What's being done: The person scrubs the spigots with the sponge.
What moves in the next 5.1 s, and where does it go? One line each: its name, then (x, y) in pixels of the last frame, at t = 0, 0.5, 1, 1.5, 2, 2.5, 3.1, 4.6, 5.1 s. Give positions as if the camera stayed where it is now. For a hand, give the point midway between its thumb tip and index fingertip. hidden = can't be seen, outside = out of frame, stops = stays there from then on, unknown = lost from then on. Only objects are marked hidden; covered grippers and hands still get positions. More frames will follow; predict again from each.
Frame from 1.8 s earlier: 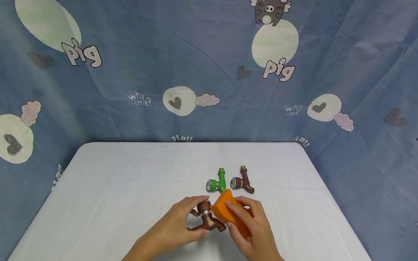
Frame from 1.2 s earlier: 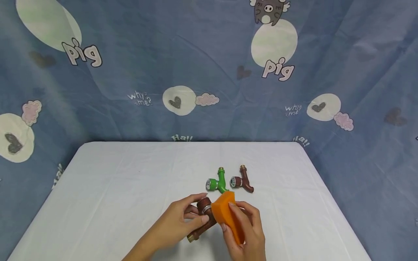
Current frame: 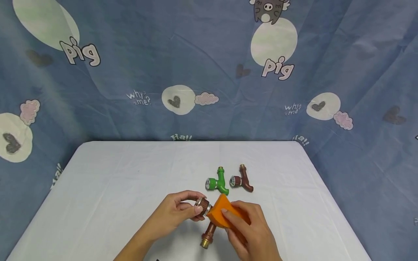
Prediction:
brown spigot: (210, 224) (210, 219) (213, 213) (211, 226) (212, 216) (212, 229) (216, 229) (210, 229) (209, 214)
orange sponge: (225, 214) (225, 210) (234, 202) (219, 212) (228, 205) (220, 213) (219, 210) (221, 216) (226, 211)
right hand: (217, 219) (218, 213) (224, 206) (212, 216) (220, 211) (213, 220) (214, 216) (217, 223) (221, 214)

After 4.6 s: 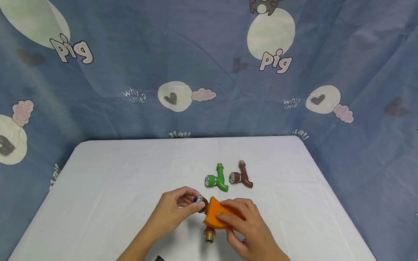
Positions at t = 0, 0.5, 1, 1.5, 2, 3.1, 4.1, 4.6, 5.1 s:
brown spigot: (208, 227) (207, 212) (209, 208) (202, 201) (199, 194) (201, 192) (201, 187) stops
orange sponge: (219, 214) (224, 209) (232, 200) (230, 204) (230, 207) (226, 207) (229, 209) (236, 205) (236, 201)
left hand: (196, 199) (194, 196) (191, 194) (189, 190) (185, 186) stops
right hand: (215, 221) (219, 212) (225, 202) (222, 206) (221, 209) (218, 211) (222, 212) (227, 207) (226, 205)

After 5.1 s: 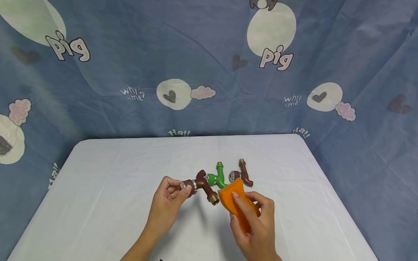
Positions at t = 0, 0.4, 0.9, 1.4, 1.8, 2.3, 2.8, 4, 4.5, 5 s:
brown spigot: (202, 184) (200, 182) (200, 182) (198, 182) (197, 179) (198, 180) (195, 179) (191, 178) stops
orange sponge: (236, 201) (229, 208) (233, 206) (230, 207) (227, 209) (209, 216) (213, 216) (221, 225) (224, 225) (232, 223)
left hand: (181, 185) (183, 187) (180, 187) (178, 185) (177, 184) (182, 186) (179, 186) (176, 175) (174, 171) (173, 171)
right hand: (226, 205) (221, 212) (223, 209) (221, 208) (219, 212) (202, 223) (205, 221) (213, 229) (217, 229) (226, 223)

